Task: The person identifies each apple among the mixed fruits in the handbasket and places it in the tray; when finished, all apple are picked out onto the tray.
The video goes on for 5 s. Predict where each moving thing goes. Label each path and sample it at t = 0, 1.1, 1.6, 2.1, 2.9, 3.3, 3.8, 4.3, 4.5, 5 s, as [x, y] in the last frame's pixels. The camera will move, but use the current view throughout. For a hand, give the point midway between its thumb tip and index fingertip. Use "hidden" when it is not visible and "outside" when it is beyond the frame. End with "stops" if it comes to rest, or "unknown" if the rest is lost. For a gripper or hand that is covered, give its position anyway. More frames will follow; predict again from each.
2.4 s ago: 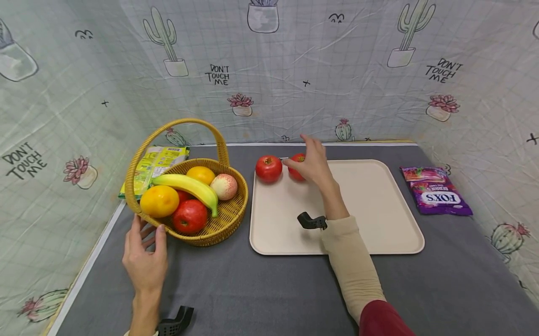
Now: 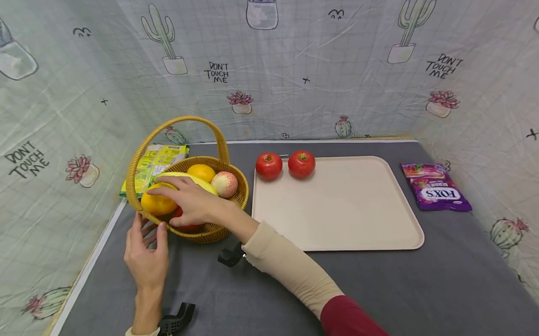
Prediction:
orange: [157, 202] [158, 202] [162, 200] [178, 191] [213, 190] [219, 198] [221, 205] [220, 207] [225, 203] [225, 203]
right hand: [156, 209] [149, 210] [155, 206] [173, 196] [209, 192] [215, 200] [217, 200] [204, 198] [197, 200] [187, 211]

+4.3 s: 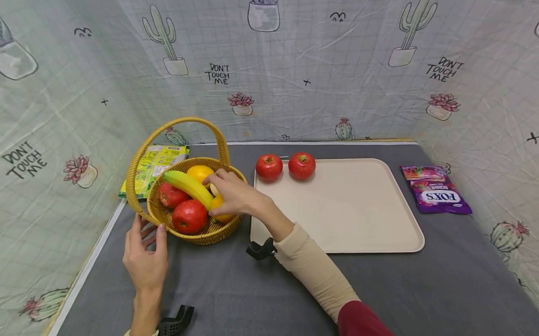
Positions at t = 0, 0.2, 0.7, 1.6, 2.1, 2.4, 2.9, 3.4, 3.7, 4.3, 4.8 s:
red apple: [190, 217] [190, 217] [190, 217] [187, 219] [187, 219] [185, 214] [193, 202] [206, 195] [218, 188] [239, 180] [263, 162]
right hand: [204, 199] [198, 201] [187, 212] [181, 220] [181, 220] [181, 215] [188, 202] [202, 196] [214, 190] [234, 181] [258, 161]

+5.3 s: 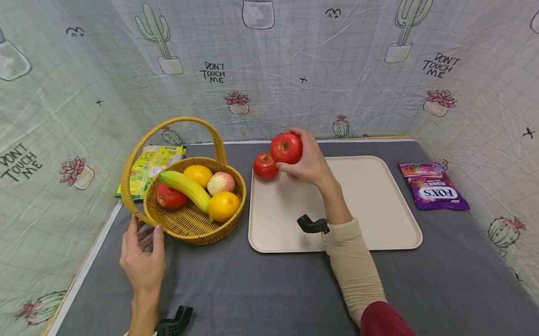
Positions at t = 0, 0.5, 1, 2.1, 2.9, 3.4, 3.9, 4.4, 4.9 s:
red apple: [286, 148] [310, 141] [328, 139] [333, 160] stops
right hand: [283, 146] [307, 139] [325, 138] [332, 157] [334, 156] [333, 145] [314, 135] [288, 133] [253, 137]

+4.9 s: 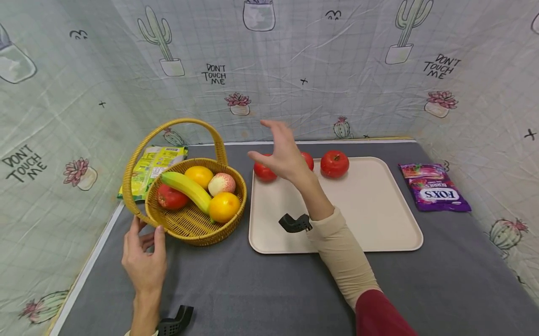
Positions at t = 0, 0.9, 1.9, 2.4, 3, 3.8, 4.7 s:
red apple: [173, 196] [173, 196] [173, 196] [169, 194] [165, 192] [166, 197] [166, 209]
yellow-green banana: [192, 189] [192, 189] [192, 189] [192, 189] [193, 187] [201, 188] [201, 198]
right hand: [253, 138] [199, 159] [159, 196] [153, 208] [160, 205] [162, 203] [163, 211]

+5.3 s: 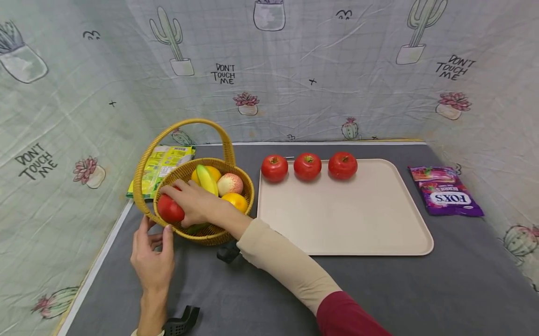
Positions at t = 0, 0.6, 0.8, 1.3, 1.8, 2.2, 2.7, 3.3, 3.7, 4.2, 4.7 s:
red apple: [172, 208] [184, 198] [191, 197] [218, 191] [250, 193] [275, 188] [308, 164] [358, 149] [378, 150] [378, 162] [377, 166]
right hand: [168, 209] [178, 200] [184, 199] [212, 193] [241, 195] [265, 190] [304, 165] [354, 145] [375, 146] [376, 160] [374, 163]

